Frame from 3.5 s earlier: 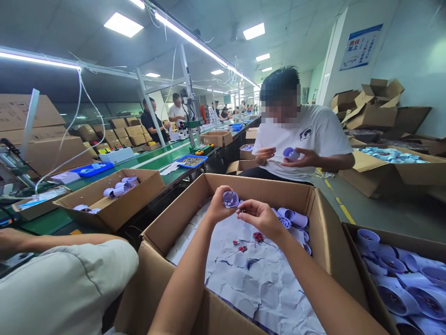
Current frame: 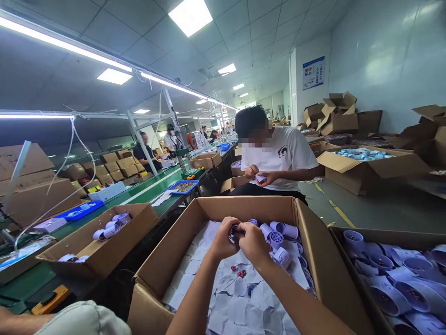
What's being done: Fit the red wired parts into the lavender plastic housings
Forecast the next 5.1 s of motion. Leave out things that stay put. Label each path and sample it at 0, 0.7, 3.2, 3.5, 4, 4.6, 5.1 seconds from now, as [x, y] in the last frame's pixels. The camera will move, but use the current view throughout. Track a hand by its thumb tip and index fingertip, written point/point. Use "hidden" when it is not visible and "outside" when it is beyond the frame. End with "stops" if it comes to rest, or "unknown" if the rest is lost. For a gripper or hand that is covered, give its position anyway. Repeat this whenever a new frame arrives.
red wired part: hidden hidden [252, 245] [245, 222] [243, 222] [240, 225] [246, 222]
left hand: [237, 240]/[241, 227] [233, 242]/[240, 228] [232, 219]/[234, 220] [233, 232]/[242, 223] [236, 232]/[242, 223] [231, 232]/[241, 228] [225, 225]/[236, 210]
right hand: [238, 236]/[232, 233] [238, 232]/[236, 219] [258, 243]/[256, 243] [245, 217]/[246, 219] [240, 217]/[242, 217] [237, 219]/[233, 222] [242, 214]/[242, 213]

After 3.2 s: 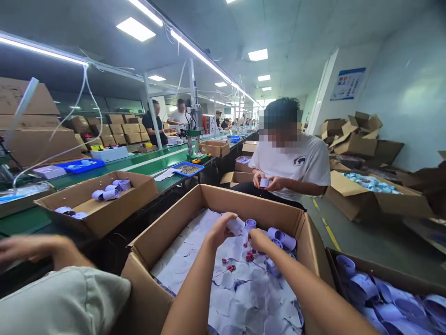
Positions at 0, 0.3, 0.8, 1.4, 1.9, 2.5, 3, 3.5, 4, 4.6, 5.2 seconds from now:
lavender plastic housing: [236, 226] [235, 234] [237, 228] [235, 234] [233, 228] [226, 216] [230, 212] [234, 213] [236, 214] [240, 225] [234, 225]
red wired part: [247, 244] [247, 222] [247, 223] [243, 224] [250, 223] [253, 220] [249, 223] [247, 221] [245, 219] [243, 226] [238, 227]
left hand: [236, 216]/[236, 217] [236, 229]/[245, 223] [238, 230]/[245, 222] [234, 229]/[244, 228] [230, 222]/[243, 209] [234, 211]/[230, 207] [238, 219]/[232, 204] [244, 219]/[237, 205] [247, 224]/[235, 209] [237, 210]/[241, 215] [232, 204]/[238, 217]
right hand: [253, 243]/[251, 243] [249, 217]/[247, 219] [247, 217]/[246, 217] [242, 218]/[235, 219] [250, 215]/[247, 213] [257, 212]/[252, 209] [254, 218]/[248, 216] [253, 217]/[247, 216] [244, 220]/[242, 214] [241, 227]/[237, 221] [239, 228]/[235, 228]

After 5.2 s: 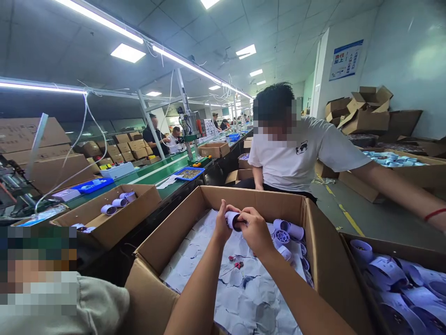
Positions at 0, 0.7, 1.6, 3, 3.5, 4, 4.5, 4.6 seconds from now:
lavender plastic housing: hidden hidden hidden hidden hidden [221, 220] [237, 236] [242, 238]
left hand: [226, 199]/[236, 213] [222, 198]/[235, 216] [227, 195]/[234, 214] [289, 251]/[289, 243] unknown
right hand: [238, 223]/[234, 223] [237, 223]/[231, 226] [241, 223]/[230, 223] [391, 257]/[391, 255] [261, 199]/[261, 203] [255, 244]/[254, 244] [248, 209]/[248, 214] [252, 207]/[249, 212]

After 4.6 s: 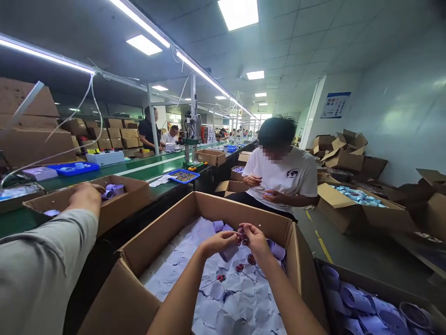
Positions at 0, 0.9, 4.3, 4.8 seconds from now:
lavender plastic housing: [229, 249] [229, 240] [224, 238] [228, 239]
red wired part: [240, 236] [238, 228] [236, 242] [234, 226]
left hand: [239, 236]/[241, 239] [237, 229]/[237, 230] [231, 233]/[231, 231] [233, 235]/[237, 228]
right hand: [245, 222]/[239, 225] [247, 219]/[239, 221] [241, 227]/[242, 231] [238, 228]/[236, 231]

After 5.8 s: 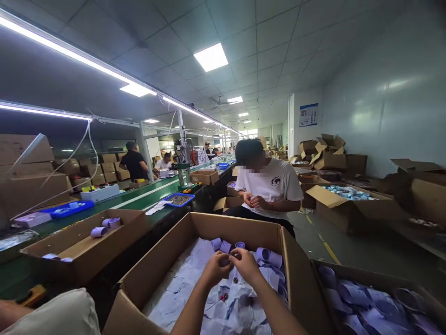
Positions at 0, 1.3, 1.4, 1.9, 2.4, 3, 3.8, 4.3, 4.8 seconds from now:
lavender plastic housing: [225, 263] [220, 251] [220, 251] [220, 251] [220, 252] [220, 253] [227, 250] [228, 250] [231, 266]
red wired part: [231, 259] [238, 250] [238, 250] [230, 259] [230, 258] [226, 260] [230, 256] [231, 256] [232, 267]
left hand: [231, 266]/[233, 264] [227, 258]/[217, 237] [226, 259]/[217, 236] [223, 261]/[221, 243] unknown
right hand: [230, 259]/[228, 255] [245, 238]/[242, 236] [245, 239]/[242, 238] [235, 248]/[231, 250] [236, 250]/[232, 252] [225, 257]/[223, 260] [229, 252]/[229, 252] [232, 253]/[230, 253] [240, 262]/[232, 257]

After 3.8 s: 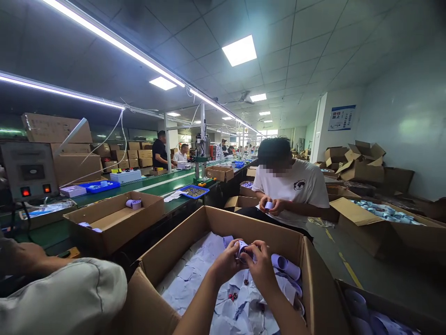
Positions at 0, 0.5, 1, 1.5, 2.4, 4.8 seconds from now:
lavender plastic housing: [242, 249] [243, 249] [245, 266] [244, 268] [246, 259] hidden
red wired part: [245, 256] [246, 256] [246, 267] [244, 269] [247, 260] hidden
left hand: [239, 241]/[241, 242] [241, 242]/[243, 241] [249, 258]/[249, 259] [248, 259]/[247, 262] [244, 250]/[246, 252] [228, 236]/[228, 240]
right hand: [245, 252]/[244, 251] [247, 253]/[245, 253] [255, 264]/[246, 257] [251, 267]/[244, 260] [247, 259]/[246, 251] [243, 261]/[237, 258]

